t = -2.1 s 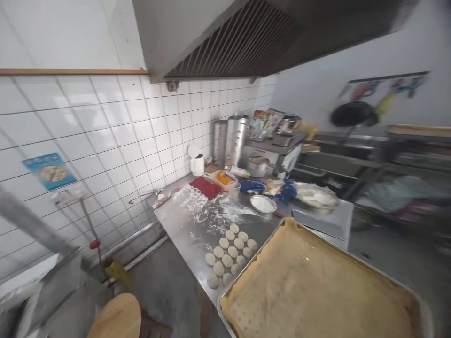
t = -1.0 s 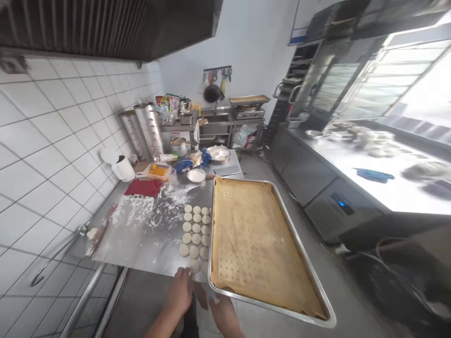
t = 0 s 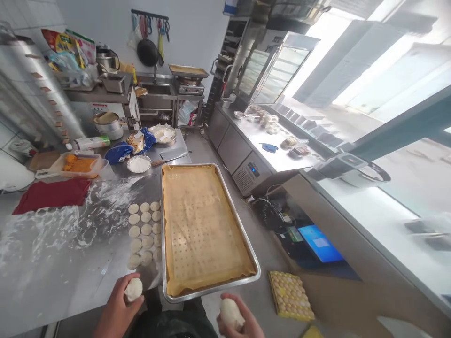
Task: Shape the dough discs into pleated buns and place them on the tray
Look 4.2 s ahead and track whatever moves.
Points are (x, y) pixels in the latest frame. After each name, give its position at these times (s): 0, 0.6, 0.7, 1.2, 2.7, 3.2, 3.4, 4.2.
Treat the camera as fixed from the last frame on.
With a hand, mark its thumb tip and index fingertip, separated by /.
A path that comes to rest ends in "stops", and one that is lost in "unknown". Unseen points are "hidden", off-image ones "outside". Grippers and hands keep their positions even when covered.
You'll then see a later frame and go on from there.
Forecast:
white dough bun: (133, 289) (199, 275) (197, 275) (197, 275) (206, 273) stops
white dough bun: (230, 313) (223, 267) (221, 267) (220, 268) (231, 266) stops
white dough bun: hidden hidden hidden hidden (129, 310) (136, 297) (165, 266) (176, 252)
left hand: (141, 293)/(141, 274) (194, 286)/(202, 268) (194, 286)/(200, 268) (197, 285)/(199, 265) (138, 309)/(137, 300) (141, 301)/(139, 286) (162, 273)/(166, 254) (173, 257)/(173, 242)
right hand: (225, 309)/(223, 291) (225, 275)/(217, 264) stops

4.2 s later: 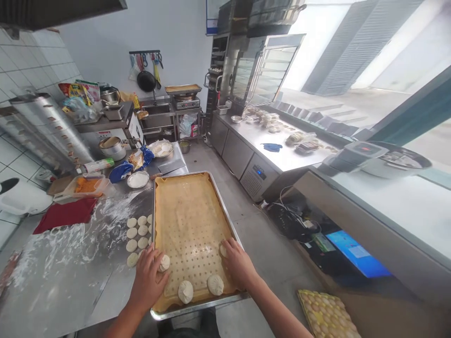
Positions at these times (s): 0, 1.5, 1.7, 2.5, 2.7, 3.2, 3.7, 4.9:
white dough bun: (163, 263) (174, 260) stops
white dough bun: (223, 250) (236, 241) stops
white dough bun: hidden (146, 269) (147, 271) (117, 298) (180, 269) (195, 256) stops
white dough bun: hidden (157, 265) (158, 269) (164, 286) (221, 251) (210, 248) (213, 250) (214, 246)
white dough bun: hidden hidden hidden (133, 259) (133, 259) (133, 259) (133, 259) (135, 278)
left hand: (164, 270)/(164, 254) (150, 275)/(146, 260) (150, 275)/(147, 264) (124, 297)/(122, 285) (178, 277)/(180, 257) (193, 264)/(195, 247) (170, 277)/(165, 261) (137, 282)/(138, 269)
right hand: (224, 256)/(221, 247) (162, 286)/(160, 279) unknown

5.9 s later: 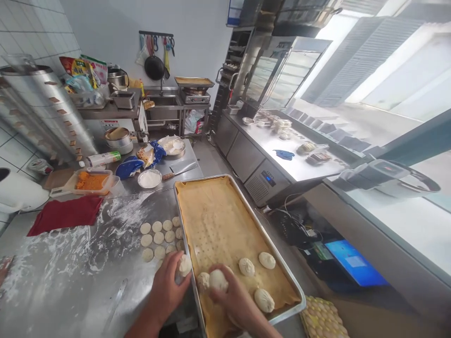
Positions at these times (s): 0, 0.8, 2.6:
white dough bun: (185, 265) (195, 253) (198, 251)
white dough bun: (218, 281) (249, 234) (256, 234)
white dough bun: (161, 266) (161, 266) (151, 292)
left hand: (185, 271)/(183, 252) (199, 259)/(195, 244) (160, 290)/(152, 275)
right hand: (210, 290)/(210, 272) (245, 239)/(243, 232) (178, 277)/(179, 266)

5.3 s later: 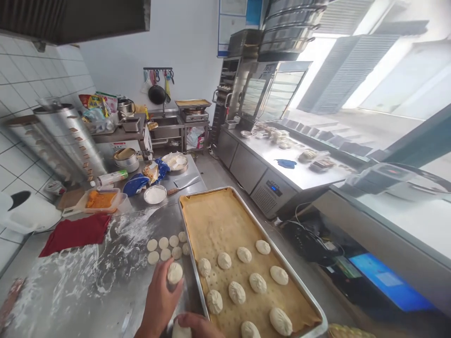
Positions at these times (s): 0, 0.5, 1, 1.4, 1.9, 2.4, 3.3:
white dough bun: (175, 272) (196, 242) stops
white dough bun: (181, 329) (256, 252) (245, 229) (248, 226) stops
white dough bun: hidden hidden hidden (166, 270) (154, 304) (158, 301) (215, 239)
white dough bun: hidden hidden hidden (178, 269) (180, 274) (183, 279) (232, 235)
left hand: (177, 276)/(173, 260) (194, 246)/(196, 237) (192, 274)/(187, 259) (165, 283)/(161, 265) (161, 303)/(157, 295) (163, 304)/(157, 290) (211, 251)/(206, 237)
right hand: (178, 312)/(180, 315) (254, 258)/(253, 246) (241, 232)/(241, 226) (226, 241)/(224, 232) unknown

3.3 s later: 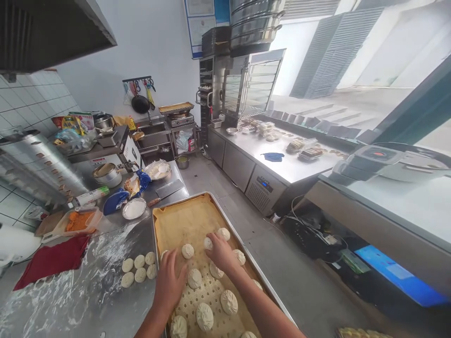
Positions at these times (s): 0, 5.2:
left hand: (182, 265)/(178, 250) (188, 232)/(185, 226)
right hand: (206, 248)/(207, 238) (221, 281)/(220, 268)

